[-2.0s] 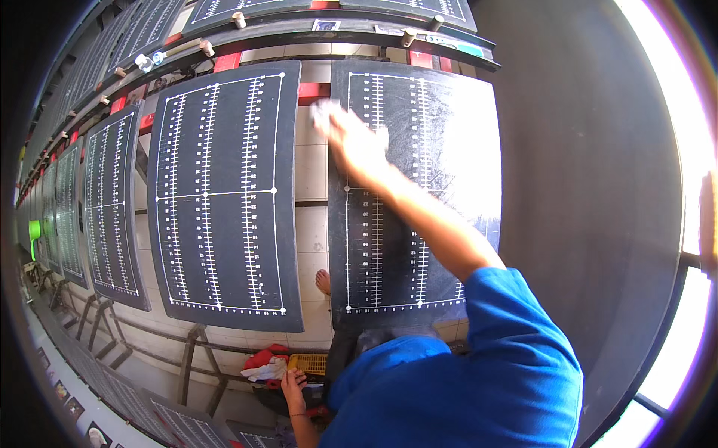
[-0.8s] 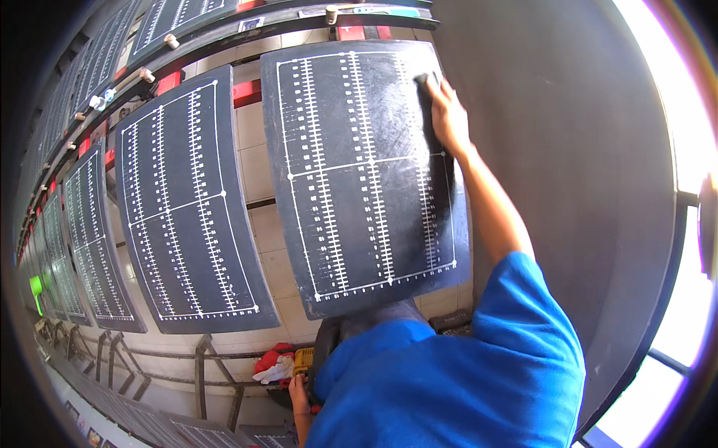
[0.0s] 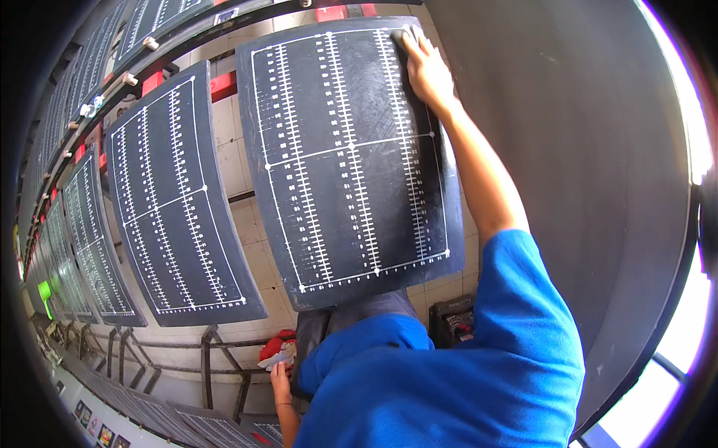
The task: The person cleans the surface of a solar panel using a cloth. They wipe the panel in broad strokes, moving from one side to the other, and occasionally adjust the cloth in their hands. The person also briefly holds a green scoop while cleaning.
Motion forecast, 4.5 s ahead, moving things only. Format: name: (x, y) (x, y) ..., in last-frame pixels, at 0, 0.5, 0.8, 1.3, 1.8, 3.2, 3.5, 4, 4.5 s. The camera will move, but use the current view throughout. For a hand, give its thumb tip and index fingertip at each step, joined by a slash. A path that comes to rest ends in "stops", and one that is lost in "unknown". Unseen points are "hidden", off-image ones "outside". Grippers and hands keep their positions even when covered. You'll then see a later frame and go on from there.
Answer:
grey cleaning cloth: (405, 41) (406, 242) (393, 249) (330, 272) (306, 199) (137, 357) (134, 360) (236, 391) (398, 400)
left hand: (281, 362)/(287, 363) (241, 322)/(246, 323) (210, 325)/(217, 326) (210, 324)/(216, 324) (206, 326)/(212, 326) (131, 357)/(125, 336) (135, 372)/(128, 359) (233, 392)/(233, 380) (417, 415)/(423, 402)
right hand: (410, 56)/(406, 35) (400, 265)/(399, 243) (392, 263)/(385, 243) (339, 293)/(322, 280) (309, 213)/(303, 191) (201, 314)/(198, 294) (148, 372)/(147, 357) (276, 399)/(290, 390) (405, 414)/(413, 408)

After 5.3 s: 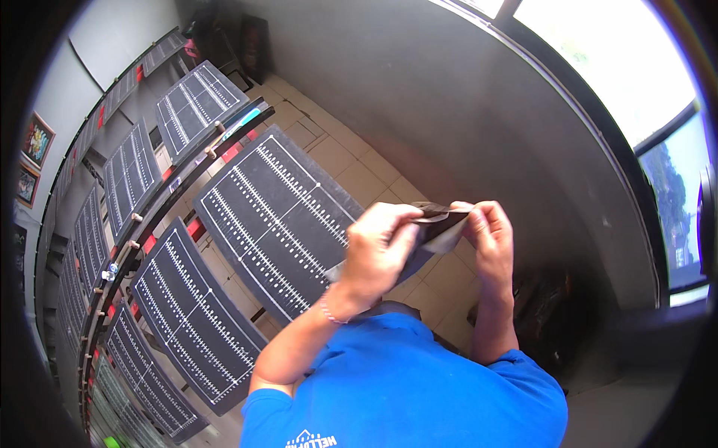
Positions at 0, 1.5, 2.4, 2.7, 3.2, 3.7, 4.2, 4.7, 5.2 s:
grey cleaning cloth: (432, 230) (400, 183) (428, 169) (437, 221) (398, 292) (266, 378) (250, 363) (215, 398) (216, 380)
left hand: (411, 225)/(416, 212) (351, 400)/(359, 402) (335, 403)/(342, 403) (257, 365)/(268, 368) (278, 361)/(279, 337) (235, 390)/(241, 384) (169, 397)/(169, 386) (212, 434)/(217, 434) (233, 447)/outside
right hand: (475, 207)/(468, 212) (422, 164)/(419, 163) (443, 189)/(443, 192) (452, 188)/(454, 187) (437, 269)/(440, 251) (295, 290)/(298, 280) (259, 358)/(247, 345) (226, 403)/(216, 395) (231, 393)/(221, 384)

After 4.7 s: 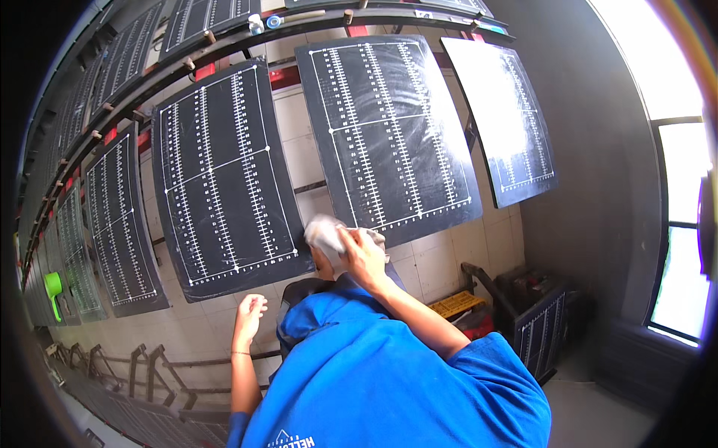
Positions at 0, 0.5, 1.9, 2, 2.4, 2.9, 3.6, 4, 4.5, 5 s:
grey cleaning cloth: (332, 239) (346, 214) (322, 192) (386, 157) (333, 48) (443, 49) (301, 144) (372, 292) (315, 229) (256, 227)
left hand: (259, 298)/(264, 299) (250, 325)/(254, 329) (257, 322)/(262, 324) (273, 344)/(277, 347) (282, 336)/(287, 339) (308, 363)/(309, 364) (273, 328)/(278, 330) (233, 328)/(237, 330) (219, 312)/(224, 311) (225, 347)/(232, 349)
right hand: (346, 249)/(341, 233) (358, 237)/(355, 222) (337, 197)/(325, 186) (397, 164)/(392, 159) (345, 62)/(352, 60) (442, 60)/(450, 55) (319, 157)/(308, 137) (385, 305)/(376, 288) (316, 251)/(324, 217) (254, 232)/(280, 195)

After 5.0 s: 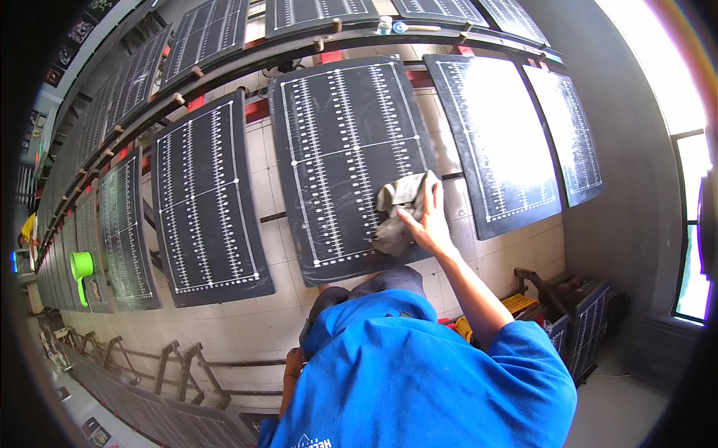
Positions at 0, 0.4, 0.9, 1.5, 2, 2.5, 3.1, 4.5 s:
grey cleaning cloth: (401, 208) (314, 245) (301, 244) (289, 152) (396, 108) (300, 210) (386, 71) (311, 320)
left hand: (300, 345)/(306, 347) (246, 326)/(250, 328) (252, 319)/(255, 322) (261, 317)/(263, 319) (272, 308)/(271, 301) (289, 305)/(290, 304) (280, 329)/(284, 333) (204, 293)/(207, 293)
right hand: (399, 212)/(427, 180) (320, 266)/(311, 254) (301, 266)/(292, 247) (292, 171)/(288, 149) (392, 104)/(397, 86) (308, 232)/(292, 213) (386, 62)/(388, 54) (322, 317)/(329, 300)

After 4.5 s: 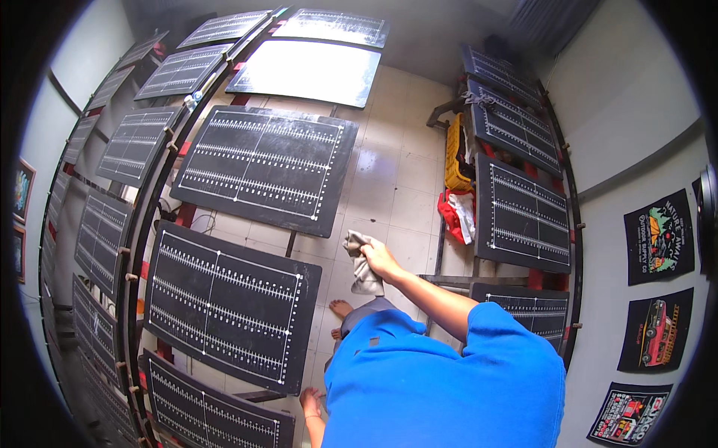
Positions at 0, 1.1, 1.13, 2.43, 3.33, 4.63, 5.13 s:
grey cleaning cloth: (361, 261) (266, 378) (272, 381) (226, 363) (233, 291) (154, 320) (245, 237)
left hand: (309, 386)/(312, 386) (337, 425)/(341, 423) (336, 427)/(340, 424) (347, 428)/(353, 425) (343, 360)/(361, 363) (359, 429)/(368, 425) (350, 427)/(361, 424)
right hand: (362, 248)/(350, 237) (284, 383)/(266, 375) (289, 377)/(271, 369) (237, 358)/(218, 350) (244, 294)/(227, 285) (159, 314)/(152, 305) (253, 243)/(243, 229)

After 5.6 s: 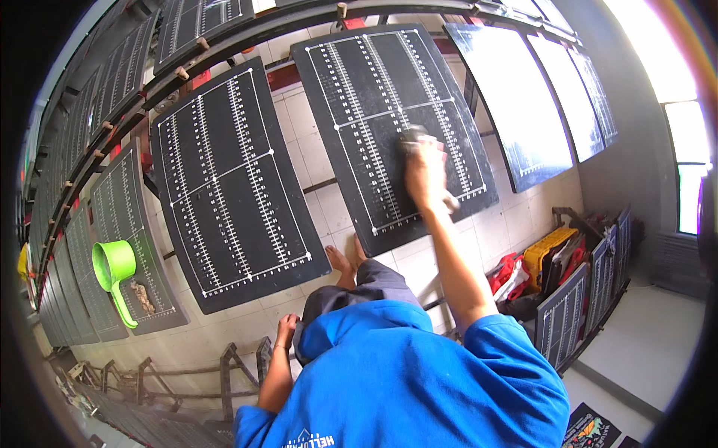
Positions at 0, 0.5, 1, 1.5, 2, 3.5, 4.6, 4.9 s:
grey cleaning cloth: (415, 143) (455, 190) (370, 224) (347, 242) (439, 186) (442, 198) (211, 264) (291, 250)
left hand: (294, 311)/(299, 316) (289, 331)/(295, 334) (281, 332)/(287, 335) (288, 340)/(294, 343) (308, 359)/(311, 362) (261, 320)/(266, 324) (219, 341)/(225, 344) (213, 341)/(220, 343)
right hand: (418, 164)/(420, 147) (458, 205)/(459, 186) (395, 233)/(387, 210) (364, 251)/(358, 228) (439, 196)/(448, 178) (440, 213)/(448, 199) (226, 285)/(217, 258) (295, 273)/(292, 251)

